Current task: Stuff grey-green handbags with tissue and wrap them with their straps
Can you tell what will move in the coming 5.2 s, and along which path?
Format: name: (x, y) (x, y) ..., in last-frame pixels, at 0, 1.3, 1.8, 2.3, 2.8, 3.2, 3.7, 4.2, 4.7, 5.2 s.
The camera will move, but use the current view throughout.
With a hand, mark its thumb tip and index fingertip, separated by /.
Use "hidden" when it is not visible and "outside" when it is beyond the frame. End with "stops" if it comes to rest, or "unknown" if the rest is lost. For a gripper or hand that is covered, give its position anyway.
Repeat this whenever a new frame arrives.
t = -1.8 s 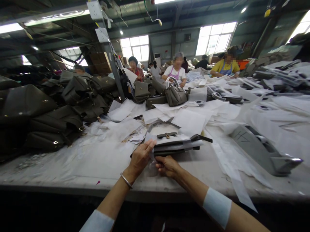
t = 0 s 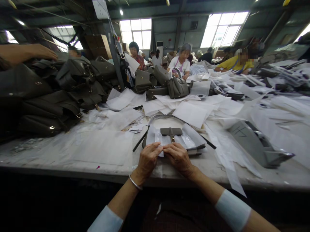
left hand: (158, 151)/(164, 148) (158, 153)/(163, 146) (155, 154)/(163, 149) (156, 150)/(162, 149) (159, 155)/(163, 151) (161, 150)/(156, 140) (156, 145)/(157, 139) (161, 154)/(163, 146) (160, 154)/(164, 147) (158, 155)/(161, 146)
right hand: (164, 151)/(162, 153) (162, 181)/(160, 183) (159, 170)/(160, 173) (159, 176)/(160, 176) (162, 155)/(162, 158) (160, 137)/(161, 140) (159, 140)/(160, 142) (159, 139)/(160, 139) (240, 125)/(238, 126) (272, 142)/(274, 148)

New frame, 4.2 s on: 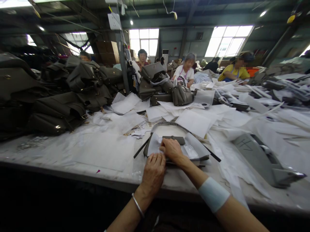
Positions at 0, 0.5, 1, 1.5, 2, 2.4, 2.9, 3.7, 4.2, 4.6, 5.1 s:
left hand: (163, 163)/(165, 155) (162, 163)/(166, 155) (160, 163)/(163, 154) (161, 162)/(164, 154) (160, 163)/(165, 155) (161, 164)/(165, 155) (161, 165)/(165, 155) (161, 162)/(166, 154) (165, 160)/(166, 152) (162, 159)/(159, 145) (163, 164)/(157, 148)
right hand: (161, 147)/(163, 147) (246, 139)/(244, 139) (281, 160)/(284, 166) unknown

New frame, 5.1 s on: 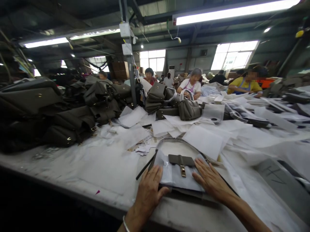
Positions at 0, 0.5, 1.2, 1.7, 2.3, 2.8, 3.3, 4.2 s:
white printed hang tag: hidden hidden hidden (143, 137) (158, 149) (169, 173) (172, 186) hidden
left hand: (168, 190)/(163, 169) (141, 154)/(143, 153) (141, 146)/(142, 146) (148, 136)/(147, 136) (163, 144)/(162, 146) (177, 162)/(181, 162) (171, 173)/(170, 178) (157, 153)/(160, 154)
right hand: (193, 176)/(193, 164) (202, 190)/(200, 173) (202, 189)/(200, 173) (201, 188)/(199, 172) (200, 171)/(198, 163) (175, 167)/(173, 168) (188, 178)/(187, 178) unknown

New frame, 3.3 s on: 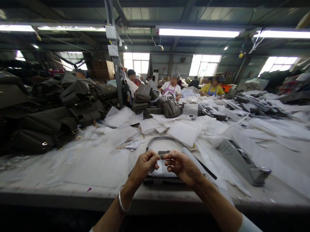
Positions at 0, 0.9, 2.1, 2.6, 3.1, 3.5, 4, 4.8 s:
white printed hang tag: (160, 164) hidden (152, 142) (147, 145) (149, 148) (144, 145) (148, 155) (144, 160)
left hand: (159, 155)/(159, 160) (146, 147)/(149, 147) (144, 140)/(145, 144) (142, 138)/(144, 142) (146, 143)/(148, 143) (141, 140)/(140, 144) (148, 144)/(148, 150) (142, 140)/(142, 143)

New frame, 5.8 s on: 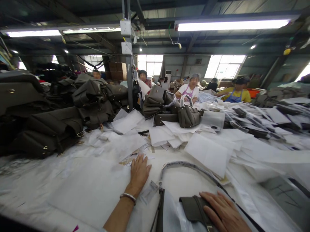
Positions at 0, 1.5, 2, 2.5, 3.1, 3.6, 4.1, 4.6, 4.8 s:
white tissue sheet: (127, 145) (127, 145) (127, 145) (128, 146) (103, 129) (109, 140) stops
left hand: (148, 164)/(148, 158) (146, 163)/(147, 157) (147, 162)/(147, 161) (139, 159)/(133, 153) (117, 150)/(112, 140) (126, 152)/(129, 148) (118, 141)/(120, 143) (125, 141)/(125, 145) (127, 140)/(126, 142)
right hand: (205, 210)/(199, 196) (224, 184)/(220, 178) unknown

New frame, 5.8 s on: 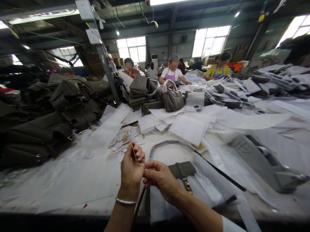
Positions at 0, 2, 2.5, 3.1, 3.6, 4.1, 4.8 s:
brown hang tag: (134, 152) hidden hidden hidden (117, 173) stops
coiled grey strap: hidden (195, 103) (195, 108) (173, 130) (161, 149) (162, 152) (162, 154)
left hand: (132, 145)/(132, 145) (193, 113)/(194, 110) (200, 111)/(197, 109) (170, 138)/(172, 134) (157, 146)/(159, 141) (159, 149)/(160, 144) (144, 145)/(145, 142)

